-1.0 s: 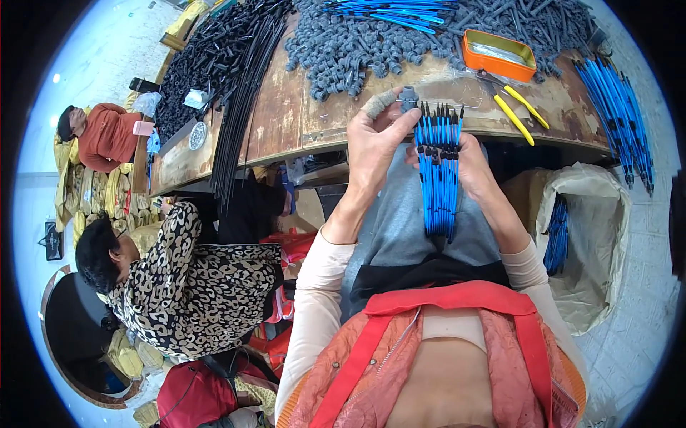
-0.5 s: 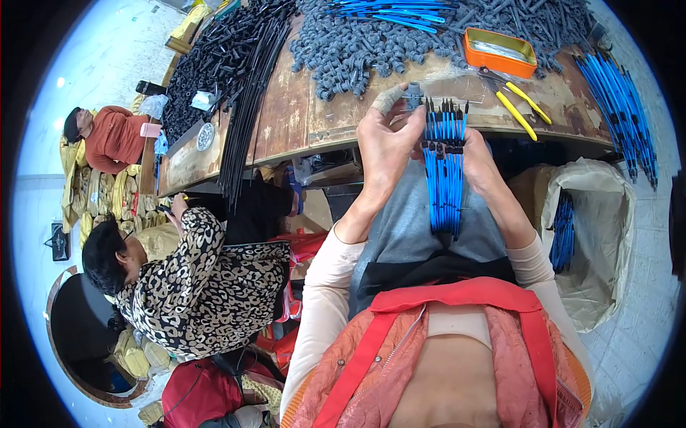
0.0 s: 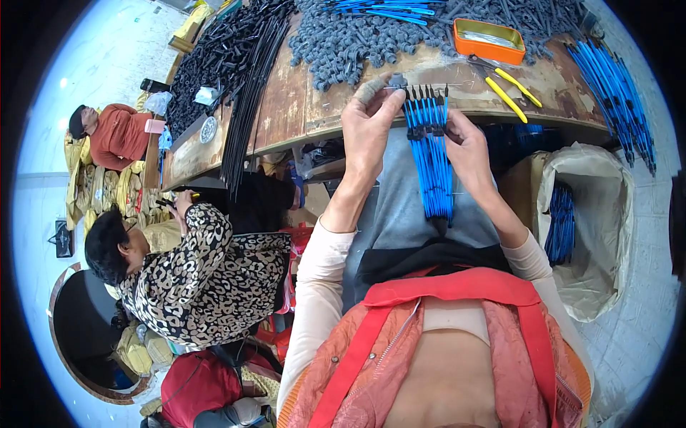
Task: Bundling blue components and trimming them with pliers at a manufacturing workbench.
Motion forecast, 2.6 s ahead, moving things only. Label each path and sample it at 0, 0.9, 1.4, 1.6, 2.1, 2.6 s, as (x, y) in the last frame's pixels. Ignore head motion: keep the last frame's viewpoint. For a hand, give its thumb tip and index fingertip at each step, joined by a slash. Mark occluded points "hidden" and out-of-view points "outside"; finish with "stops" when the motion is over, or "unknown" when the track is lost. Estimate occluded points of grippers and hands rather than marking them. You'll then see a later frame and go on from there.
bundle of blue ribs with black tips: (431, 153) (432, 163) (432, 160) (431, 161) (432, 171) (430, 175)
small grey plastic hub: (398, 83) (403, 94) (405, 93) (403, 92) (407, 102) (399, 112)
left hand: (401, 95)/(392, 78) (402, 107)/(402, 90) (401, 108)/(402, 90) (399, 108)/(400, 89) (398, 113)/(410, 97) (390, 123)/(403, 102)
right hand: (433, 133)/(429, 114) (435, 136)/(425, 129) (433, 133)/(423, 130) (429, 133)/(421, 130) (431, 146)/(419, 146) (429, 155)/(418, 155)

